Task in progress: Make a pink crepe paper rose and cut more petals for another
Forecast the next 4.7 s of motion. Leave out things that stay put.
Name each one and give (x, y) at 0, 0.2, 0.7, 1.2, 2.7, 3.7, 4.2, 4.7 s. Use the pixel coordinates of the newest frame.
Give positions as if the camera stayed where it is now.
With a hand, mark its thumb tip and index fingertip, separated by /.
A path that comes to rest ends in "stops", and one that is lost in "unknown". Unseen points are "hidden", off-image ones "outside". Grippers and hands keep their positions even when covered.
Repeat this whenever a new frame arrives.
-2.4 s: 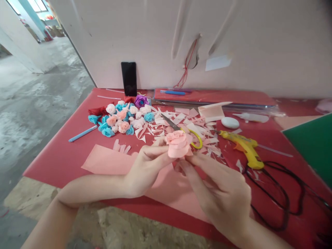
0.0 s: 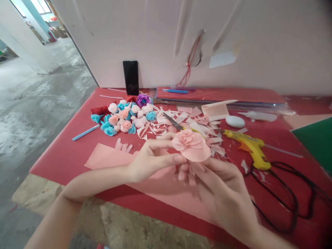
pink crepe paper rose: (190, 146) (189, 149) (180, 148) (174, 133) (193, 150) (193, 152) (192, 149) (191, 149)
left hand: (187, 158)/(188, 162) (193, 164)/(189, 167) (189, 159)/(190, 172) (176, 147)/(184, 170) (190, 165)/(189, 181) (189, 166)/(187, 182) (189, 163)/(191, 179) (188, 161)/(187, 178)
right hand: (187, 164)/(185, 179) (184, 163)/(180, 170) (186, 162)/(182, 165) (196, 152)/(198, 156) (183, 161)/(194, 168) (184, 161)/(192, 167) (191, 162)/(190, 164) (198, 166)/(199, 169)

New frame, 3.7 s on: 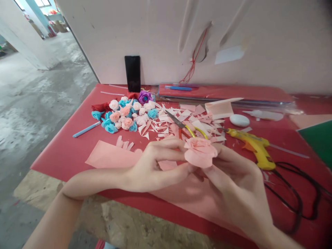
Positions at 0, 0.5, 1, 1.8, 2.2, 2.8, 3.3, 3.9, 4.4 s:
pink crepe paper rose: (200, 151) (198, 148) (197, 148) (197, 146) (196, 146) (195, 143) (183, 131) stops
left hand: (195, 165)/(192, 183) (195, 162)/(197, 179) (194, 161)/(193, 179) (193, 161)/(192, 176) (192, 159)/(193, 175) (196, 155)/(195, 173) (187, 144)/(189, 160) (187, 148)/(193, 164) (186, 147)/(192, 164)
right hand: (190, 161)/(198, 167) (198, 162)/(196, 164) (206, 166)/(206, 169) (239, 170)/(232, 186) (206, 162)/(204, 159) (267, 173)/(261, 190) (226, 151)/(226, 142) (239, 155)/(238, 165) (220, 141)/(227, 141)

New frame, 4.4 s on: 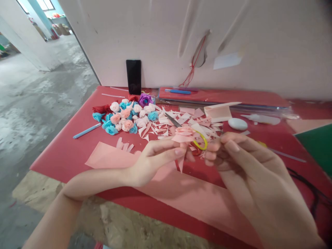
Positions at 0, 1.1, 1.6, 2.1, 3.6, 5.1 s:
pink crepe paper rose: (184, 136) (184, 136) (184, 136) (187, 139) (189, 143) (182, 135)
left hand: (185, 149)/(191, 166) (185, 148)/(191, 164) (185, 149)/(194, 164) (190, 152)/(193, 172) (183, 145)/(169, 165) (193, 148)/(187, 142)
right hand: (218, 144)/(224, 145) (211, 146)/(221, 138) (207, 140)/(207, 140) (210, 141)/(213, 145) (212, 140)/(219, 138) (179, 162)/(178, 162)

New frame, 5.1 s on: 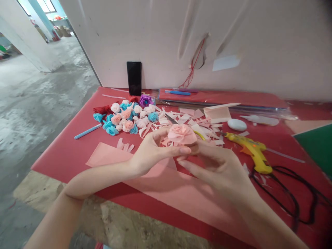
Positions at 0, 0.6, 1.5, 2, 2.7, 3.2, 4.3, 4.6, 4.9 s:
pink crepe paper rose: (182, 135) (185, 134) (184, 142) (174, 151) (174, 157) (173, 160) (130, 101) (132, 107) (134, 110)
left hand: (192, 148)/(187, 143) (185, 142)/(182, 156) (186, 154)/(194, 154) (195, 165)/(190, 155) (193, 170)/(193, 139) (197, 178)/(199, 144) (128, 99)/(131, 100) (136, 112)/(137, 114) (134, 107)/(138, 110)
right hand: (179, 161)/(178, 162) (178, 160)/(179, 162) (181, 163)/(174, 167) (181, 165)/(174, 168) (179, 168)/(180, 180) (178, 173)/(182, 189) (191, 150)/(192, 149) (192, 150)/(192, 150) (194, 152)/(196, 151)

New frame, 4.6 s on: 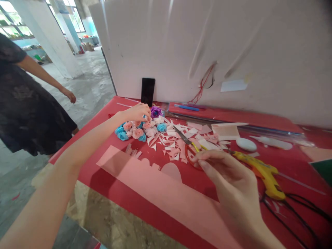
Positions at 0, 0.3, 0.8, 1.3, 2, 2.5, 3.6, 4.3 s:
pink crepe paper rose: (145, 117) (147, 119) hidden hidden hidden hidden (137, 122) (137, 122)
left hand: (147, 121)/(148, 123) (146, 117)/(149, 120) (149, 133)/(142, 131) (148, 126)/(144, 126) (149, 127)/(147, 128) (153, 114)/(154, 116) (175, 182)/(177, 188) (168, 159)/(168, 162)
right hand: (199, 160)/(199, 160) (201, 162)/(203, 161) (204, 162)/(204, 163) (210, 160)/(209, 162) (214, 160)/(212, 162) (199, 163)/(201, 163) (181, 175)/(182, 179) (192, 152)/(189, 150)

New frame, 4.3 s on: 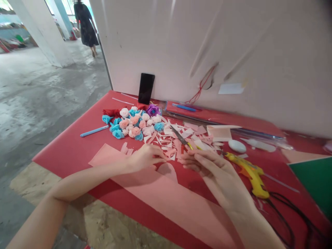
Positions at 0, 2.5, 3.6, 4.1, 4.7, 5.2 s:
left hand: (166, 160)/(166, 163) (128, 234)/(137, 224) (143, 168)/(146, 167) (148, 169)/(150, 167) (150, 194)/(155, 195) (149, 193)/(156, 194)
right hand: (194, 155)/(191, 153) (165, 175)/(153, 168) (164, 177)/(153, 167) (168, 175)/(158, 167) (176, 178)/(165, 168) (179, 185)/(167, 172)

